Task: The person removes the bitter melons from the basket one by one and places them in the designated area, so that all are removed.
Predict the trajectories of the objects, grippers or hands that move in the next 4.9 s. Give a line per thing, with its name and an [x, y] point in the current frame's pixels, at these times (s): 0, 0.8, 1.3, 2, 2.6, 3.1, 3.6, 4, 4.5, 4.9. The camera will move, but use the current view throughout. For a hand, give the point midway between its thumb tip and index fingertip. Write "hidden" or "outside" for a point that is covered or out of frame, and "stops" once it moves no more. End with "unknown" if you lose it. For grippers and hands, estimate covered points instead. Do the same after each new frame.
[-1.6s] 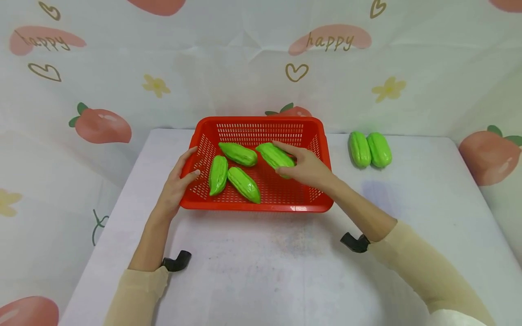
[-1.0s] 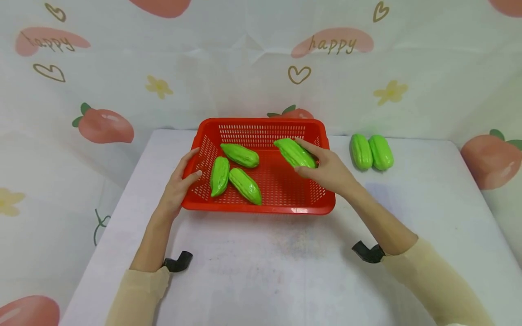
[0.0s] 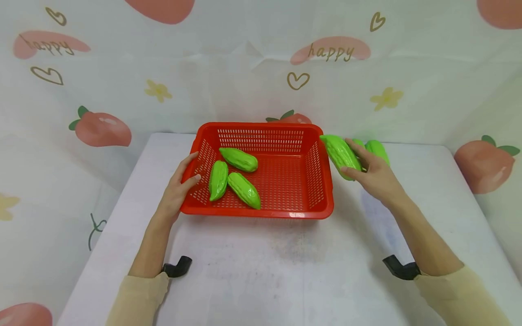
green bitter melon: [342, 157] [376, 156] [389, 154] [400, 149] [403, 149] [400, 156] [398, 158] stops
right hand: [342, 153] [381, 151] [394, 148] [408, 143] [412, 143] [410, 149] [407, 153] [402, 153] [402, 153] [411, 149]

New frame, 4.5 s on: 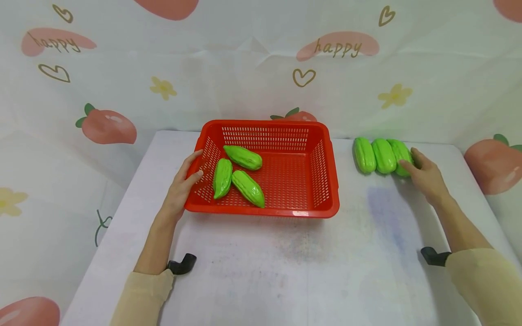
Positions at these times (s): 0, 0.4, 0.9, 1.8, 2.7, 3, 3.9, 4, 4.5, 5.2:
right hand: [410, 152] [420, 148] [402, 150] [364, 158] [325, 169] [312, 169] [275, 172] [271, 173] [255, 177] [246, 180]

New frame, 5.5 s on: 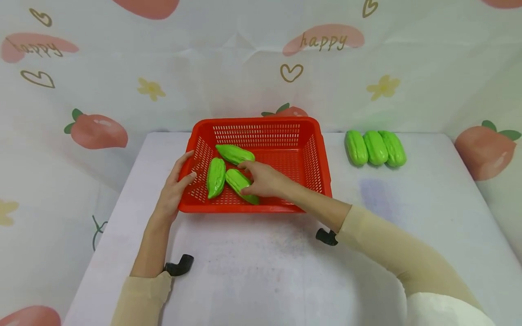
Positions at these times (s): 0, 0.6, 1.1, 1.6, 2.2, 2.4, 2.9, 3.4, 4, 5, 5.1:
green bitter melon: [241, 186] [241, 186] [241, 185] [242, 182] [243, 177] [244, 177] [253, 168] [266, 159] [285, 149] [329, 152] [334, 153]
right hand: [236, 180] [232, 183] [231, 185] [235, 182] [235, 176] [236, 176] [244, 166] [255, 157] [277, 146] [323, 149] [330, 149]

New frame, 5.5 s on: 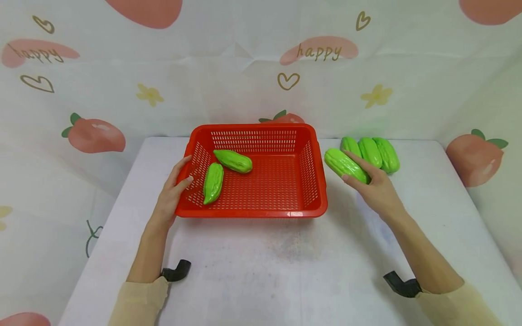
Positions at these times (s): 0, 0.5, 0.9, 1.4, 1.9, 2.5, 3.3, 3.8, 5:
green bitter melon: [347, 168] [362, 175] [369, 183] [376, 188] [369, 190] [367, 190] [362, 182] stops
right hand: [345, 162] [362, 170] [368, 178] [376, 181] [370, 182] [372, 183] [380, 168] [358, 155] [284, 145]

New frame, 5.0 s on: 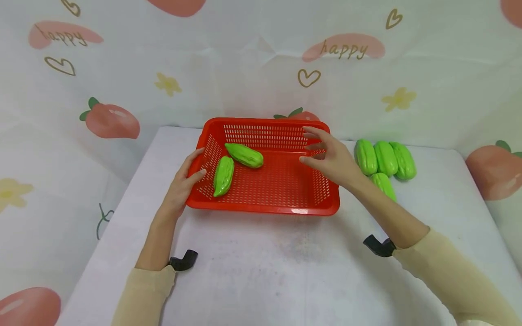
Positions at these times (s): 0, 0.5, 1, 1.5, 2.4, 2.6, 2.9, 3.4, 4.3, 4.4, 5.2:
green bitter melon: [245, 156] [245, 156] [245, 156] [245, 156] [245, 156] [245, 156] [245, 156] [245, 156] [244, 156] [243, 154] [240, 140]
right hand: [301, 143] [280, 142] [265, 144] [254, 135] [240, 135] [241, 136] [242, 142] [240, 149] [240, 152] [240, 150] [238, 135]

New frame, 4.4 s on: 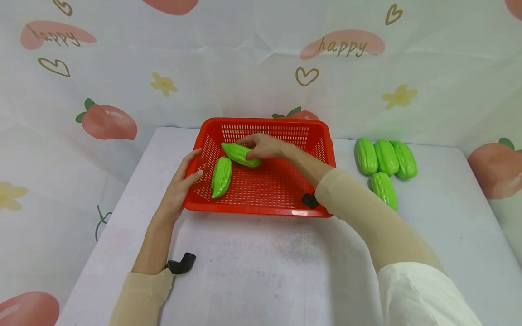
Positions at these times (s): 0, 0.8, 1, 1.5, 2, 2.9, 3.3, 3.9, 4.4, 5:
green bitter melon: [241, 155] [238, 140] [238, 135] [246, 126] [267, 121] [312, 122] [335, 130] [369, 151] [386, 165] [405, 182]
right hand: [238, 150] [236, 135] [237, 130] [246, 120] [269, 115] [317, 115] [339, 125] [370, 142] [393, 164] [412, 180]

